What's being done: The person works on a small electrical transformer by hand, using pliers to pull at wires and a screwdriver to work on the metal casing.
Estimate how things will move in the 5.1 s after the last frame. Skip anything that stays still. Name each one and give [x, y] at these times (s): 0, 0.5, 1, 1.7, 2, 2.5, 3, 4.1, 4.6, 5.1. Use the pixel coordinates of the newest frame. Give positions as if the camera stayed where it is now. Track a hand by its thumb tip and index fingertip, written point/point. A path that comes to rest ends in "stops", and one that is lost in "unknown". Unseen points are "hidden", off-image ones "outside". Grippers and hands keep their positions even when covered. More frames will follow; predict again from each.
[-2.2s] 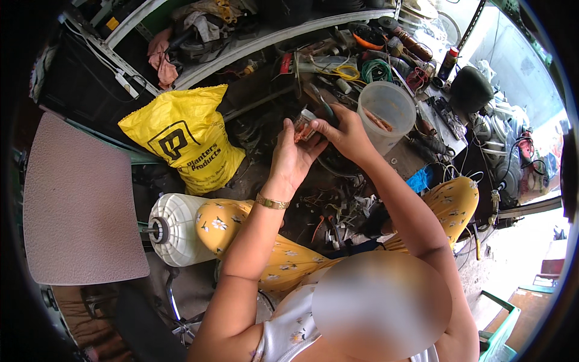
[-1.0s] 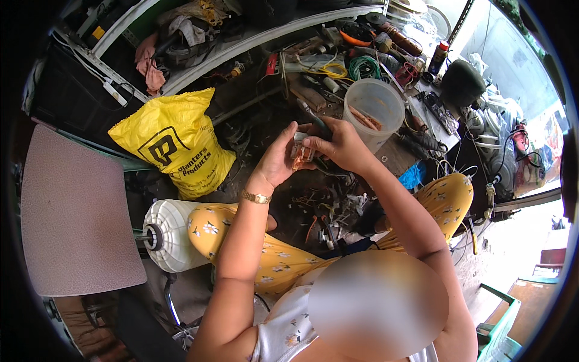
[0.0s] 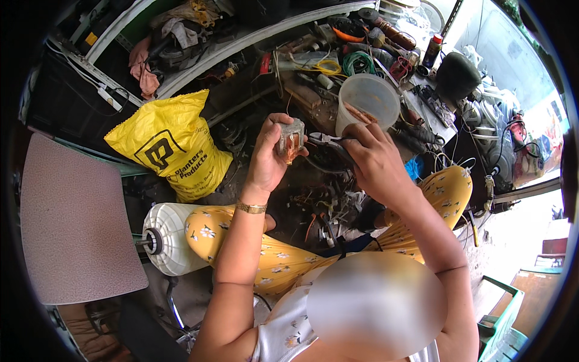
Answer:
small metal transformer with copper windings: [290, 138] [284, 134] [278, 137] [277, 146] [276, 153] [272, 152] [267, 146] [267, 146] [273, 138] [305, 142]
dark-handled pliers: [331, 141] [325, 146] [306, 149] [304, 159] [300, 161] [292, 160] [299, 164] [300, 164] [344, 169] hidden
left hand: [273, 125]/[287, 122] [262, 132]/[274, 123] [259, 135]/[269, 124] [260, 149]/[274, 127] [275, 163]/[279, 138] [273, 159]/[273, 135] [243, 148]/[257, 129] [241, 145]/[252, 129] [251, 131]/[268, 120] [289, 140]/[304, 121]
right hand: [355, 158]/[347, 147] [348, 171]/[345, 161] [326, 173]/[326, 165] [323, 186]/[321, 177] [318, 190]/[319, 182] [308, 185]/[310, 179] [316, 187]/[311, 182] [313, 182]/[311, 179] [347, 181]/[348, 173] [335, 164]/[338, 150]

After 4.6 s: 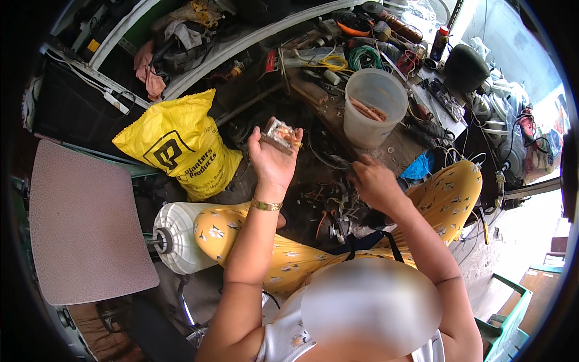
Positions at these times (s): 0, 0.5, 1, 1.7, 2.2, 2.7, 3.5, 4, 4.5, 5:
small metal transformer with copper windings: [280, 136] [313, 139] [317, 143] [338, 152] [353, 166] [343, 159] [343, 168] [336, 166] [326, 158] [335, 145]
dark-handled pliers: [354, 166] hidden hidden hidden [383, 161] stops
left hand: [258, 130]/[275, 118] [295, 138]/[311, 118] [312, 155]/[316, 119] [358, 173]/[325, 118] [362, 179]/[352, 137] [346, 169]/[350, 134] [345, 174]/[355, 142] [341, 182]/[340, 147] [333, 173]/[328, 141] [347, 159]/[337, 127]
right hand: [356, 178]/[358, 170] [343, 161]/[346, 147] [337, 155]/[337, 148] [342, 154]/[338, 151] [343, 166]/[334, 154] [354, 164]/[349, 155] [353, 167]/[354, 160] [350, 167]/[352, 159] [359, 161]/[360, 155] [350, 145]/[346, 138]

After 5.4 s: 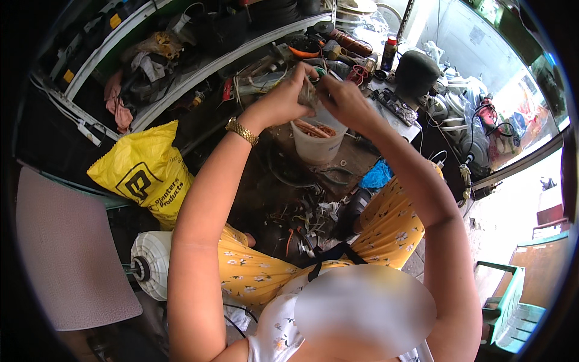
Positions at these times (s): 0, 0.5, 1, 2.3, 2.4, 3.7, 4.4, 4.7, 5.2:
small metal transformer with copper windings: [308, 95] [280, 97] [289, 108] [280, 110] [281, 110] [285, 107] [294, 105] [299, 100] [291, 100]
left hand: [315, 114]/[315, 77] [291, 113]/[286, 82] [297, 123]/[289, 90] [263, 97]/[288, 108] [264, 97]/[289, 108] [270, 97]/[287, 96] [279, 96]/[299, 93] [286, 93]/[298, 90] [275, 95]/[288, 90]
right hand: [322, 95]/[324, 90] [325, 102]/[326, 99] [306, 99]/[304, 86] [306, 103]/[296, 99] [305, 103]/[296, 99] [301, 107]/[294, 96] [305, 128]/[310, 108] [312, 125]/[318, 107] [308, 125]/[314, 117]

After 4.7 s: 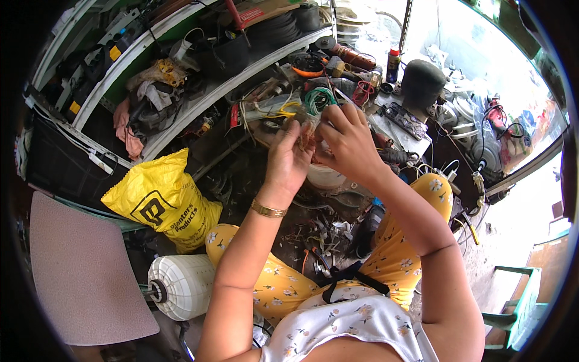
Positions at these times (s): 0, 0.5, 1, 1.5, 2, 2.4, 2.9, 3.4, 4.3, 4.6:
small metal transformer with copper windings: [304, 129] [296, 128] [304, 140] [315, 144] [307, 138] [307, 139] [288, 137] [294, 145] [277, 167] [286, 182]
left hand: [290, 122]/[302, 117] [280, 125]/[292, 118] [280, 135]/[301, 125] [289, 137]/[315, 130] [282, 131]/[319, 128] [286, 135]/[305, 129] [296, 148]/[271, 116] [301, 158]/[283, 129] [286, 180]/[259, 154] [291, 196]/[268, 169]
right hand: [319, 154]/[323, 135] [315, 154]/[319, 146] [322, 108]/[313, 102] [325, 120]/[326, 119] [319, 129]/[318, 132] [330, 119]/[333, 116] [344, 114]/[341, 112] [320, 152]/[314, 136] [347, 152]/[346, 146] [316, 181]/[311, 164]

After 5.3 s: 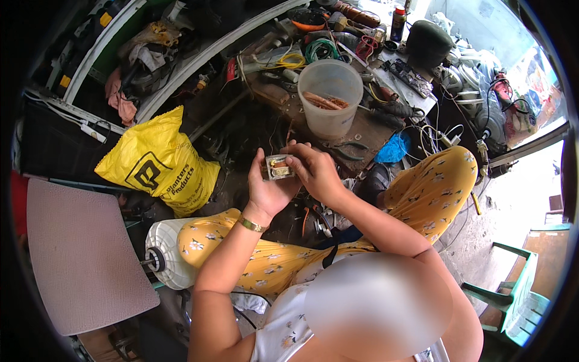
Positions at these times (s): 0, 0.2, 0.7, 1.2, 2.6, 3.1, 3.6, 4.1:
small metal transformer with copper windings: [280, 167] [277, 162] [262, 166] [254, 167] [262, 166] [261, 163] [261, 167] [272, 158]
dark-handled pliers: [348, 151] [341, 153] [319, 160] [293, 169] [290, 172] [288, 165] [285, 168] [291, 172]
left hand: [260, 148]/[291, 143] [262, 151]/[284, 142] [245, 150]/[255, 154] [231, 152]/[244, 155] [245, 150]/[261, 155] [242, 155]/[255, 150] [242, 155]/[254, 154] [263, 147]/[268, 152]
right hand: [290, 159]/[288, 151] [326, 149]/[328, 136] [350, 158]/[350, 144] [317, 185]/[305, 176] [303, 183]/[302, 182] [305, 179]/[301, 171] [297, 179]/[296, 174] [293, 180]/[294, 178]

